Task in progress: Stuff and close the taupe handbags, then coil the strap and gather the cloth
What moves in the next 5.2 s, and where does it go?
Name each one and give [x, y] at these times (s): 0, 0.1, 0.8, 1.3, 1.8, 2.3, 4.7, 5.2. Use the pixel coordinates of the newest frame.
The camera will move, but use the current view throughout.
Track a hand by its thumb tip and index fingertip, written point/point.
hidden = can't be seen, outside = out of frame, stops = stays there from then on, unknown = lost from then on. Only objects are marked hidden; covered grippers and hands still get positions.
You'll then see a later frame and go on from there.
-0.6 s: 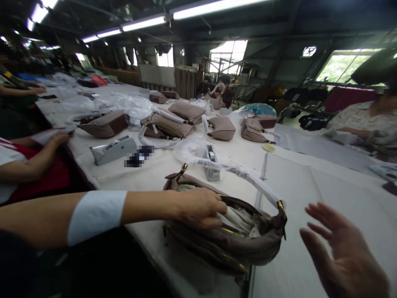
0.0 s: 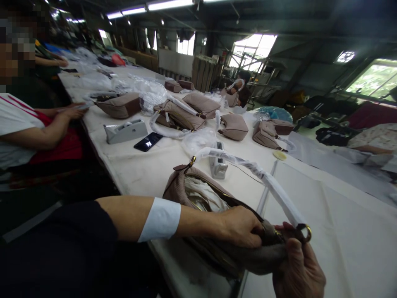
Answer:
taupe handbag: [223, 232] [223, 232] [223, 234] [217, 223] [206, 216] [199, 215] [213, 197] [213, 196]
left hand: [258, 243]/[258, 243] [261, 239]/[266, 229] [282, 235]/[267, 233] [230, 216]/[226, 218] [207, 197]/[204, 197] [197, 187]/[190, 187] [226, 194]/[225, 177] [186, 191]/[193, 183]
right hand: [289, 236]/[283, 227] [288, 234]/[282, 226] [277, 231]/[274, 222] [268, 227]/[268, 221] [245, 227]/[240, 226] [226, 226]/[228, 229] unknown

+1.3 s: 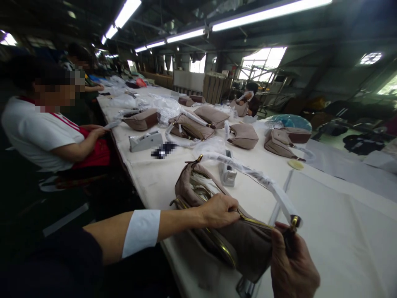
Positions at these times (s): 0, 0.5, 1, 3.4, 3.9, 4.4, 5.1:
taupe handbag: [226, 230] [216, 222] [209, 221] [222, 204] [222, 203] [229, 117] [234, 133]
left hand: [237, 218]/[232, 219] [215, 199]/[212, 200] [206, 190]/[199, 189] [234, 199]/[233, 183] [196, 193]/[202, 187] [218, 133]/[216, 135] unknown
right hand: [272, 228]/[275, 225] [249, 226]/[246, 227] [232, 226]/[234, 230] unknown

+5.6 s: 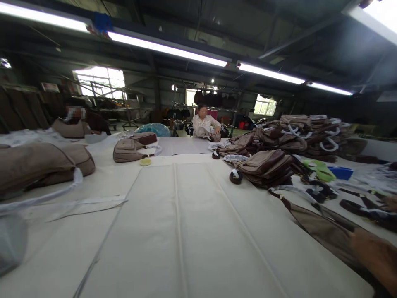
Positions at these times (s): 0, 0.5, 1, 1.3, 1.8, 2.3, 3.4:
coiled dark strap: [308, 238] [272, 245] [177, 246] outside outside outside outside

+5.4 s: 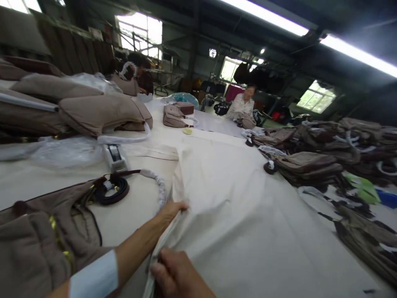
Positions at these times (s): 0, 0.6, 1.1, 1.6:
large white paper sheet: [223, 211] [215, 216] [215, 218] [93, 232]
left hand: [188, 199]/[190, 199] [178, 209]/[180, 206] [214, 246]/[211, 226] [125, 241]/[141, 236]
right hand: [161, 258]/[159, 265] [246, 222]/[241, 221] [252, 225]/[229, 220] [194, 218]/[194, 209]

